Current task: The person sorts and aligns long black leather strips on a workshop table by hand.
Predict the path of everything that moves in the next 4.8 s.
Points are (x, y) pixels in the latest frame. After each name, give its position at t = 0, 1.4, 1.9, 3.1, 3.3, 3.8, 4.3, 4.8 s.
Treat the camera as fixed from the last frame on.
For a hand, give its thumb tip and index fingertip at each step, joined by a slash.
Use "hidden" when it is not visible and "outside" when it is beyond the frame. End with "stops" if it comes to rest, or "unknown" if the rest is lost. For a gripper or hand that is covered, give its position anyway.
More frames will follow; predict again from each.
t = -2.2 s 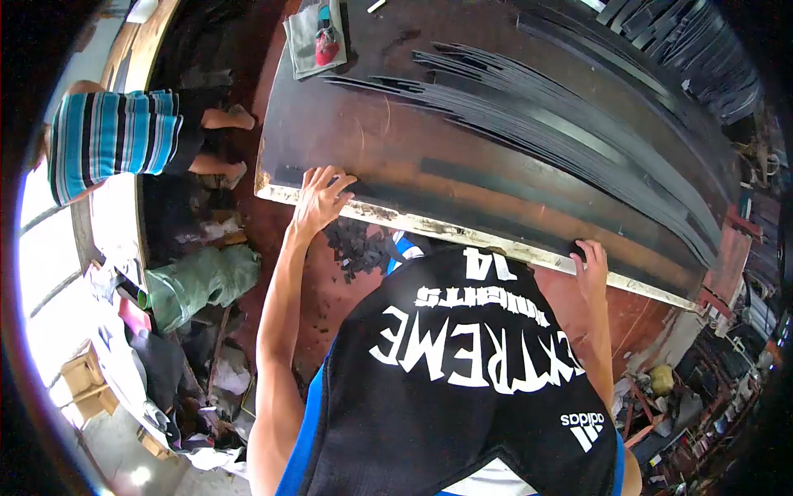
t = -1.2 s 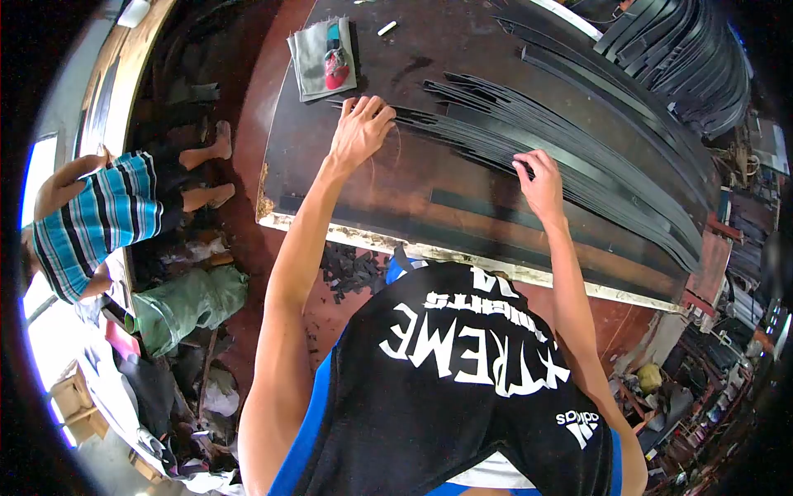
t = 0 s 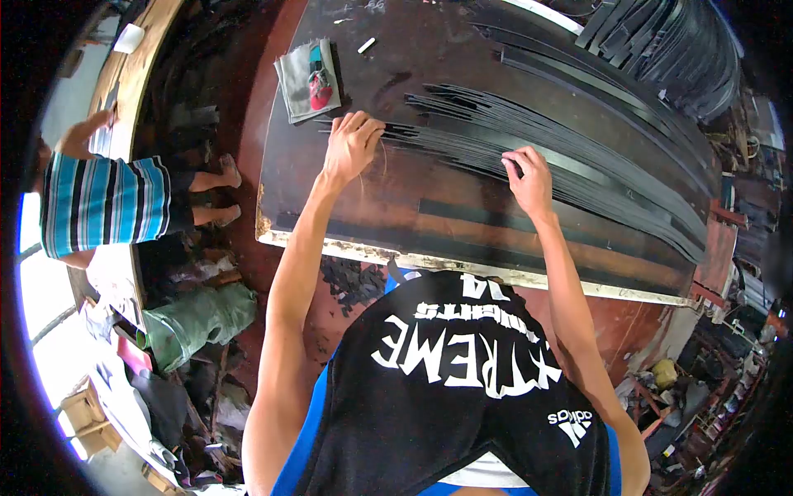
long black leather strip: (558, 161) (558, 161) (563, 159) (599, 172) (617, 184) (632, 192) (610, 254) (594, 278)
left hand: (378, 130)/(380, 126) (416, 84)/(418, 76) (424, 100)/(425, 92) (484, 110)/(479, 95) (520, 135)/(517, 122) (376, 101)/(373, 94) (274, 227)/(274, 220) (362, 263)/(356, 259)
right hand: (505, 160)/(507, 156) (512, 132)/(514, 126) (519, 142)/(520, 136) (531, 133)/(535, 131) (535, 140)/(541, 132) (656, 207)/(660, 200) (683, 277)/(685, 267) (661, 290)/(661, 280)

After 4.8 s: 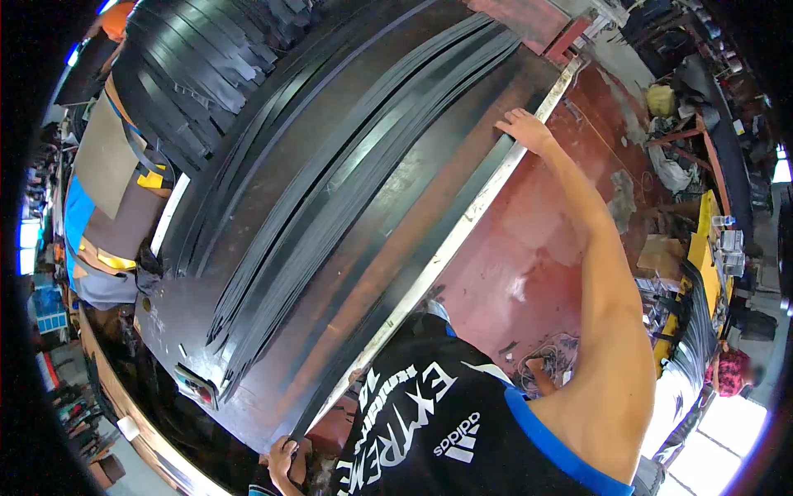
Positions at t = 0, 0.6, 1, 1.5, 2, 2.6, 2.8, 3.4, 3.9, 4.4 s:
long black leather strip: (413, 268) (420, 261) (417, 272) (376, 323) (361, 331) (373, 334) stops
long black leather strip: (348, 166) (348, 166) (348, 166) (348, 166) (348, 166) (348, 166) (348, 166) (246, 303) (246, 301) (241, 307)
left hand: (292, 444)/(292, 442) (305, 423)/(300, 417) (304, 415)/(301, 412) (312, 413)/(298, 404) (308, 410)/(298, 398) (221, 359)/(211, 348) (224, 356)/(214, 345) (219, 356)/(216, 352) (215, 356)/(210, 350) (205, 358)/(201, 351)
right hand: (512, 131)/(499, 124) (524, 136)/(510, 127) (522, 133)/(507, 122) (467, 221)/(446, 208) (444, 238)/(428, 228) (243, 336)/(238, 331) (238, 323)/(234, 319) (241, 321)/(238, 317) (236, 318)/(234, 315) (232, 318)/(231, 316)

